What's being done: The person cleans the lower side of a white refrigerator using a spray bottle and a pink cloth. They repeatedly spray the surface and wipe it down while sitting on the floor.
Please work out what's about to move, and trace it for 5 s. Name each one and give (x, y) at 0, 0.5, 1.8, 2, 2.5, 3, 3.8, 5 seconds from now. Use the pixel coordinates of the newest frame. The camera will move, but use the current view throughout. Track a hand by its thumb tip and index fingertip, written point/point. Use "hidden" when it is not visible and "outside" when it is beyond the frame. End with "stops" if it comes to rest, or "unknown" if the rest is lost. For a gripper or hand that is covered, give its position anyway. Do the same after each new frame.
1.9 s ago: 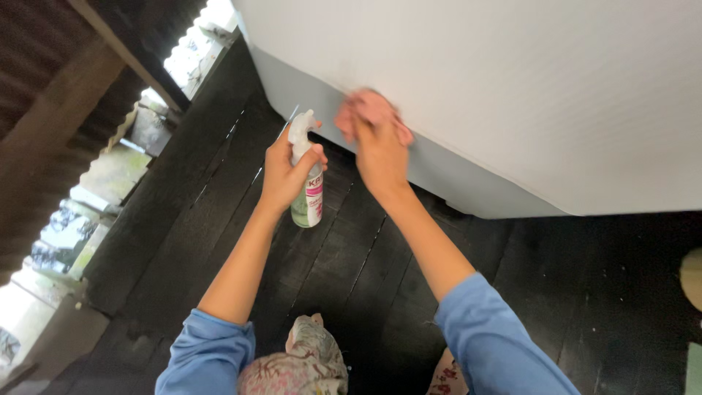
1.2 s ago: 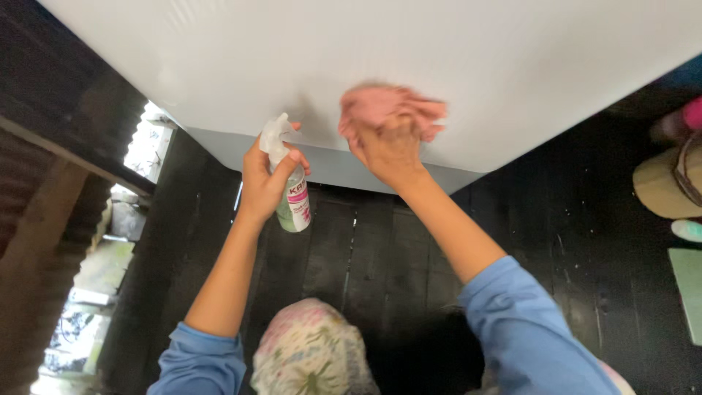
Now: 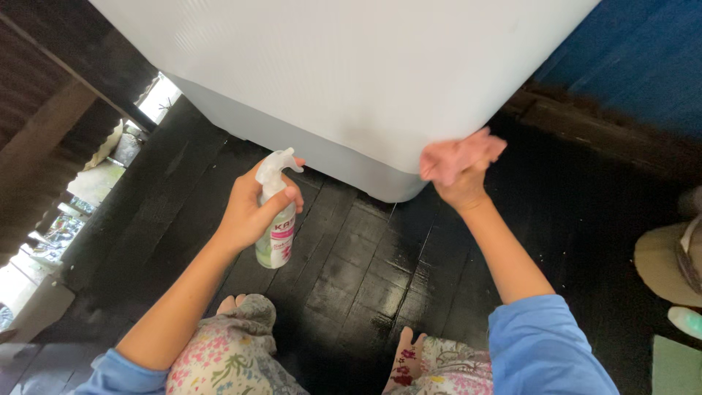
spray bottle with pink label: (276, 213) (280, 208) (452, 158) (419, 162) (374, 159) (437, 134) (469, 63) (484, 29)
pink cloth: (458, 156) (426, 175) (588, 69) (505, 134) (562, 93) (537, 93) outside outside
left hand: (294, 189)/(300, 163) (297, 188)/(303, 162) (493, 134)/(497, 92) (459, 141)/(461, 107) (415, 142)/(431, 98) (478, 117)/(489, 57) (486, 13)/outside outside
right hand: (430, 153)/(430, 151) (409, 178)/(409, 171) (521, 96)/(548, 61) (462, 139)/(481, 124) (490, 128)/(537, 92) (484, 120)/(511, 96) outside outside

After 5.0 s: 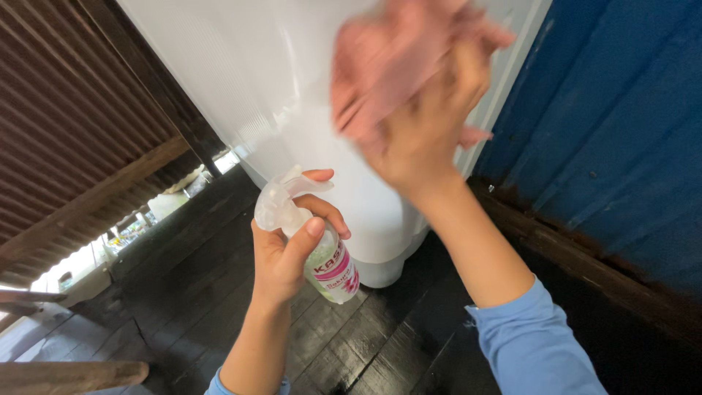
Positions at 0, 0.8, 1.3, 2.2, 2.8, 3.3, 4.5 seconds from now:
spray bottle with pink label: (316, 241) (348, 234) (343, 236) (361, 237) (362, 256) (345, 269) (327, 295)
pink cloth: (406, 68) (492, 28) (474, 72) (438, 120) (427, 216) (433, 152) (382, 275)
left hand: (321, 223)/(326, 176) (357, 211)/(362, 160) (351, 213)/(357, 163) (371, 211)/(375, 170) (376, 231)/(376, 195) (358, 246)/(360, 216) (335, 274)/(335, 248)
right hand: (350, 111)/(378, 62) (418, 50)/outside (423, 101)/(459, 45) (413, 146)/(423, 108) (408, 225)/(417, 204) (417, 184)/(420, 150) (359, 278)/(378, 263)

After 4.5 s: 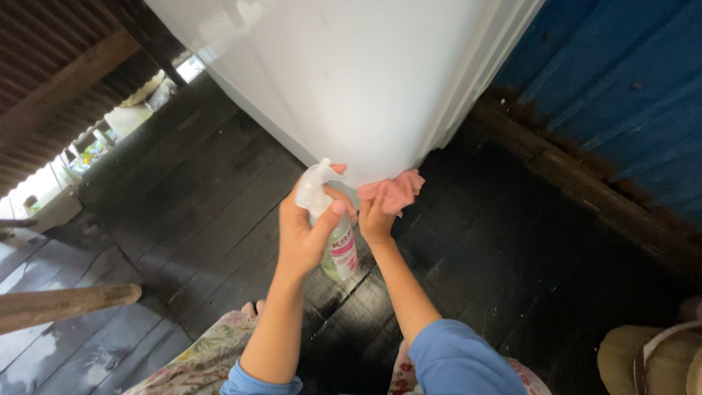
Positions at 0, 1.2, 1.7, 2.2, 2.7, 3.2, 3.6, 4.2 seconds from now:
spray bottle with pink label: (332, 226) (352, 241) (332, 242) (324, 242) stops
pink cloth: (393, 191) (392, 203) (372, 207) (393, 197) (369, 195) (368, 202) (383, 201) (367, 210)
left hand: (342, 203)/(341, 170) (367, 222)/(359, 214) (342, 219)/(338, 212) (333, 221)/(328, 203) (336, 224)/(331, 204) (331, 224)/(326, 204) (330, 223)/(325, 205) (335, 225)/(333, 205)
right hand: (367, 194)/(388, 178) (386, 202)/(400, 191) (378, 202)/(396, 191) (392, 192)/(397, 188) (369, 198)/(392, 184) (365, 200)/(394, 192) (394, 187)/(391, 185) (372, 201)/(372, 199)

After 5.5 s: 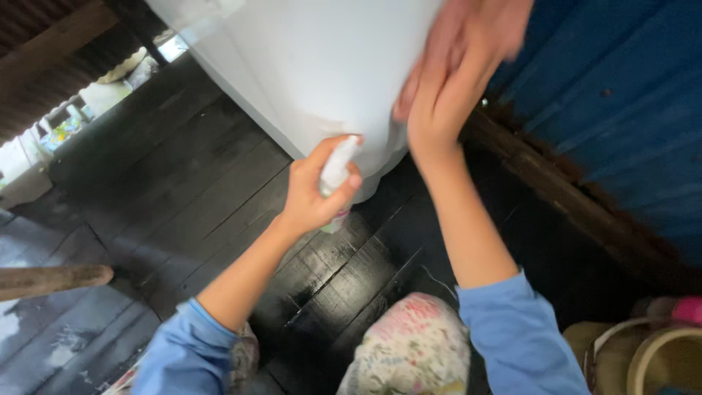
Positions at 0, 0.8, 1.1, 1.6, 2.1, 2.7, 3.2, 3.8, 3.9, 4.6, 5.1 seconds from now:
spray bottle with pink label: (338, 184) (325, 178) (299, 176) (299, 170) (339, 172) (366, 96) (372, 84) (356, 114) (358, 112) (359, 118) (364, 121)
pink cloth: (455, 42) (472, 27) (379, 136) (388, 110) (416, 49) (405, 105) outside outside outside outside outside
left hand: (357, 177)/(354, 142) (345, 179)/(355, 142) (321, 177)/(332, 141) (321, 164)/(325, 131) (359, 160)/(364, 125) (386, 57)/(384, 24) (392, 32)/(388, 22) (364, 77)/(358, 40) (367, 75)/(360, 38) (369, 86)/(362, 50) (376, 88)/(371, 54)
right hand: (436, 51)/(461, 16) (442, 49)/(444, 34) (354, 133)/(352, 141) (354, 118)/(345, 114) (394, 57)/(377, 64) (383, 128)/(381, 95) outside outside outside outside (381, 15)/outside

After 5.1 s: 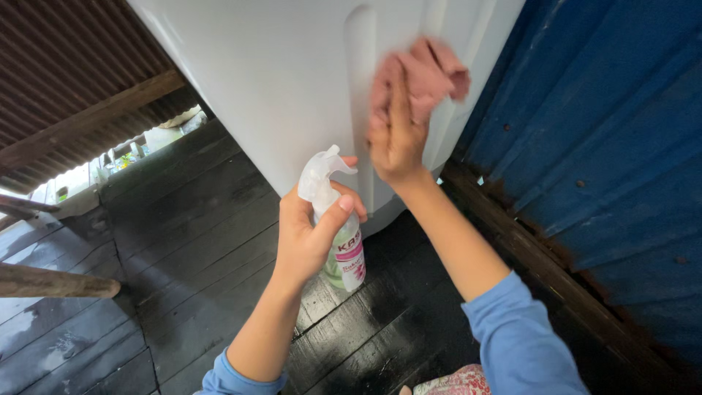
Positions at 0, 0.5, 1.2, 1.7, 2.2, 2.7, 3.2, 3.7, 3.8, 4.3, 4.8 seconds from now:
spray bottle with pink label: (337, 224) (340, 230) (316, 244) (318, 243) (326, 248) (333, 247) (350, 252) (347, 255) (348, 255) (343, 263) (342, 261)
pink cloth: (419, 79) (429, 132) (420, 73) (383, 194) (395, 186) (373, 215) (402, 196) (371, 225) (373, 221) stops
left hand: (350, 197)/(353, 161) (351, 208)/(352, 174) (324, 220)/(324, 189) (327, 221)/(327, 193) (335, 228)/(336, 200) (340, 228)/(340, 206) (359, 234)/(358, 214) (359, 239)/(357, 218) (360, 240)/(359, 218) (356, 248)/(357, 224) (353, 243)/(354, 220)
right hand: (376, 117)/(397, 70) (398, 150)/(428, 118) (368, 109)/(399, 65) (369, 197)/(392, 182) (383, 188)/(402, 176) (378, 215)/(364, 214) (404, 193)/(391, 207) (376, 217)/(364, 220) (375, 214)/(365, 216) (362, 221)/(356, 222) (353, 234)/(357, 228)

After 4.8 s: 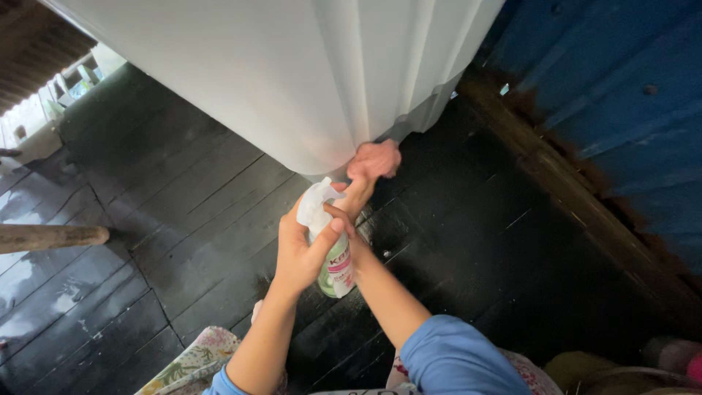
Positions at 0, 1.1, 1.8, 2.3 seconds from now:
spray bottle with pink label: (330, 241) (322, 252) stops
pink cloth: (374, 161) (417, 98) outside outside
left hand: (341, 220)/(342, 189) (335, 231)/(336, 194) (334, 235)/(336, 198) (340, 229)/(340, 180)
right hand: (353, 184)/(357, 176) (402, 118)/(445, 87) (407, 25)/outside outside

